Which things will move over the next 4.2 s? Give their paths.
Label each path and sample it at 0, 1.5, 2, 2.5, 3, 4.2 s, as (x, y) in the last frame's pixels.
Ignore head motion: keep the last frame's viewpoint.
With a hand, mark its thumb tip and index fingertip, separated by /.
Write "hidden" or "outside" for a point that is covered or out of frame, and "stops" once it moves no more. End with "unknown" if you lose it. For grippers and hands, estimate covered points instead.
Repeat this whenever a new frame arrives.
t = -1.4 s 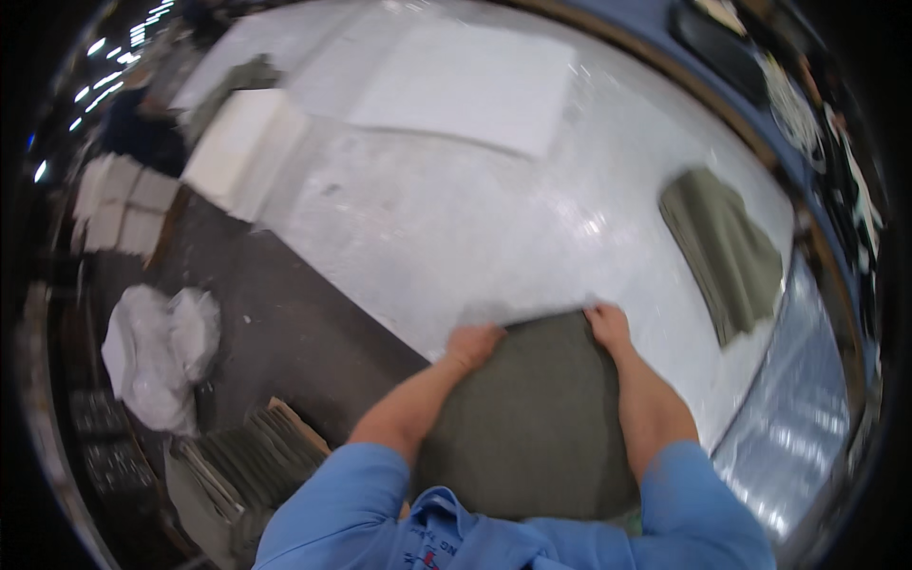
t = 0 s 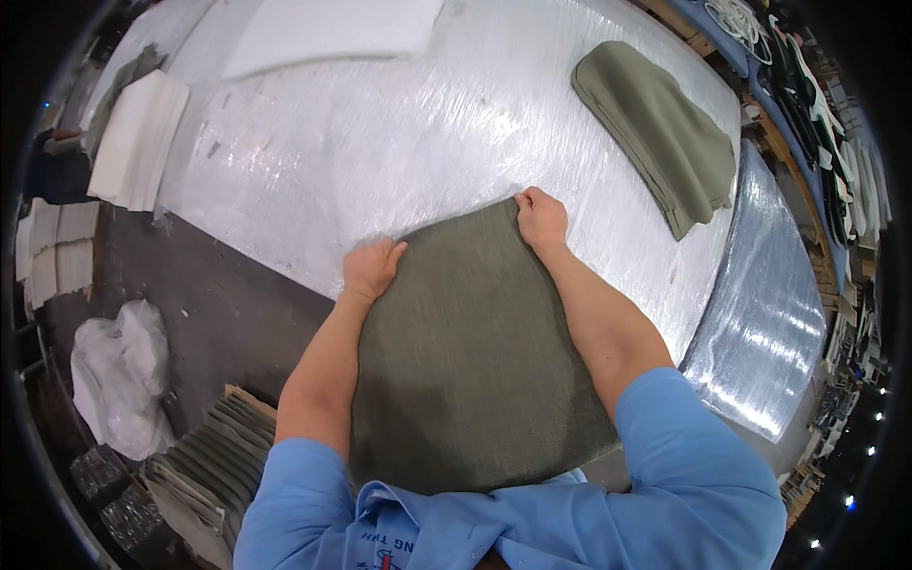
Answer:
olive green fabric-covered cushion: (467, 356) (469, 348) (472, 343) (472, 344) (479, 339) (470, 340)
left hand: (405, 246)/(387, 258) (409, 238)/(395, 256) (409, 242)/(398, 261) (406, 240)/(397, 255) (405, 234)/(393, 245) (246, 318)/(266, 285)
right hand: (519, 196)/(522, 201) (530, 210)/(531, 212) (528, 216)/(530, 220) (525, 215)/(530, 222) (566, 204)/(565, 198) (670, 330)/(648, 285)

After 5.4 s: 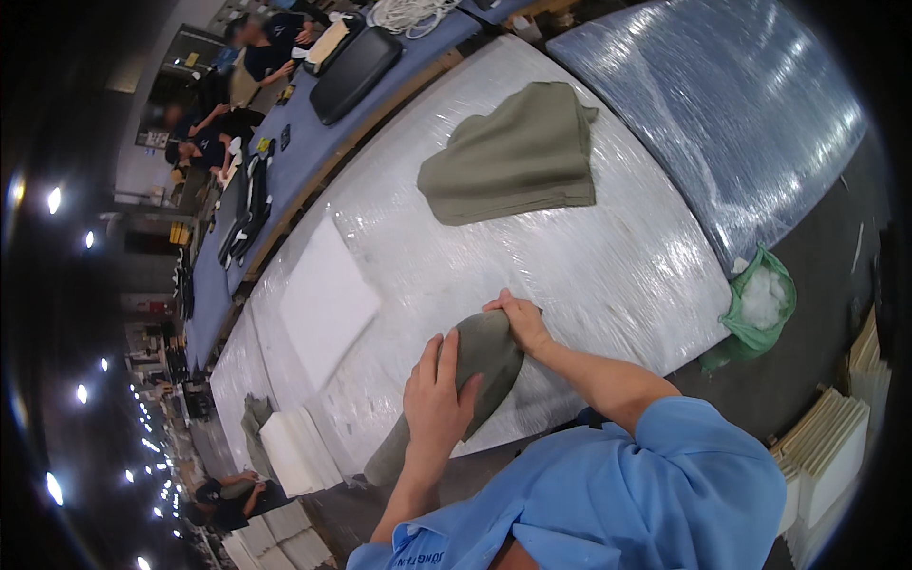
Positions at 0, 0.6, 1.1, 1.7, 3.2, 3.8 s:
olive green fabric-covered cushion: (463, 382) (498, 360) (396, 366) (441, 352) (478, 357) (482, 344)
left hand: (476, 381)/(449, 336) (507, 384)/(477, 341) (347, 424)/(303, 392) (493, 452)/(463, 428) (507, 459)/(511, 427) (451, 258)/(432, 213)
right hand: (500, 291)/(486, 311) (512, 313)/(499, 321) (499, 313)/(511, 286) (440, 331)/(455, 271) (438, 225)/(446, 206) (465, 215)/(457, 210)

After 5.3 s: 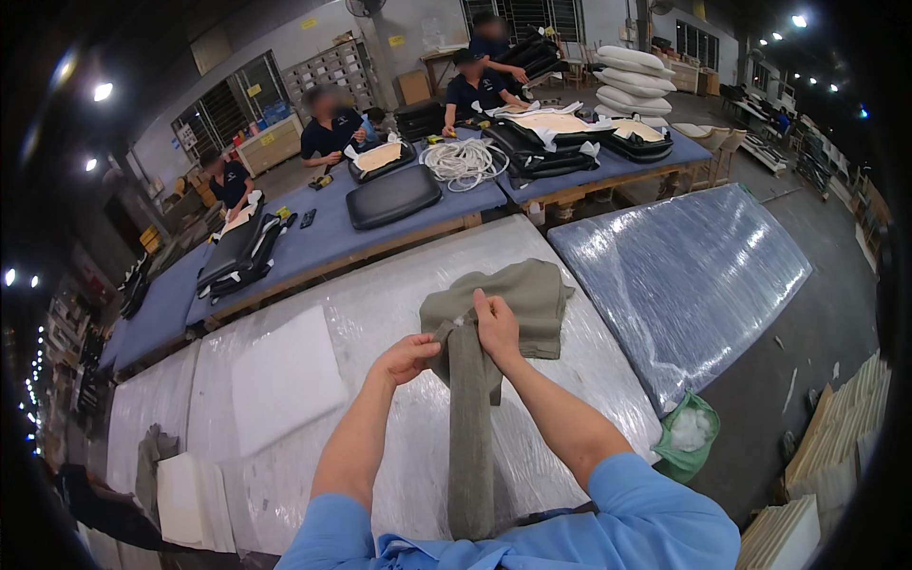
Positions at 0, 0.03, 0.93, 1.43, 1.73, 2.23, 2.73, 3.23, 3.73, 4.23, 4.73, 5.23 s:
left hand: (439, 343)/(447, 337) (438, 340)/(445, 334) (468, 299)/(484, 322) (472, 300)/(479, 324) (478, 306)/(486, 326) (470, 311)/(476, 321) (486, 312)/(490, 326) (473, 315)/(477, 321) (450, 309)/(465, 323) (448, 307)/(466, 320) (446, 300)/(458, 294) (466, 286)/(453, 275)
right hand: (478, 292)/(481, 310) (479, 292)/(482, 311) (485, 285)/(495, 301) (489, 287)/(495, 299) (491, 289)/(498, 303) (480, 295)/(486, 310) (489, 292)/(496, 306) (473, 291)/(481, 305) (461, 285)/(472, 309) (481, 293)/(482, 299) (481, 287)/(480, 266) (477, 292)/(474, 271)

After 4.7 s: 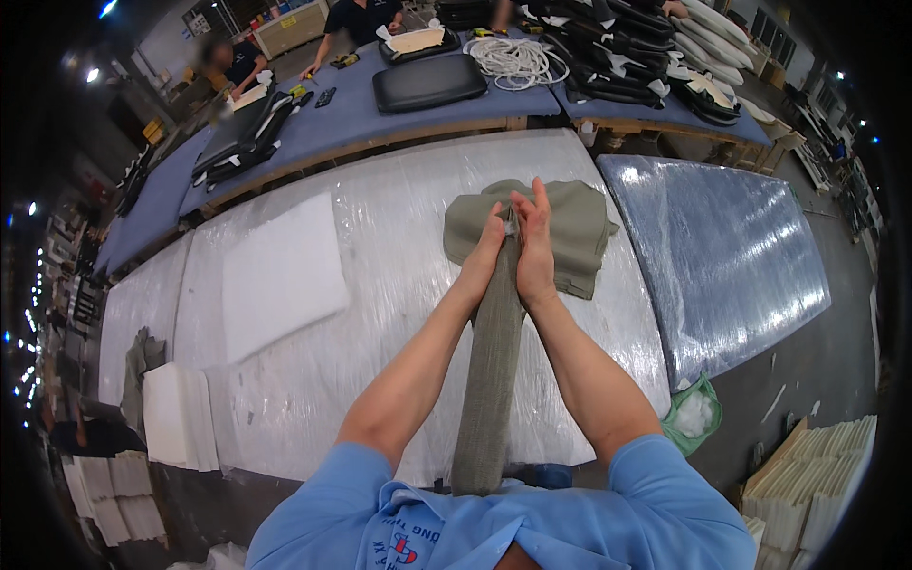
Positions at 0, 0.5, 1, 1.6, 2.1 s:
left hand: (492, 214)/(501, 207) (521, 202)/(500, 184) (479, 260)/(479, 246) (522, 258)/(506, 222) (511, 228)/(497, 220)
right hand: (545, 209)/(539, 180) (536, 214)/(530, 185) (532, 268)/(523, 234) (542, 260)/(525, 236) (547, 212)/(523, 192)

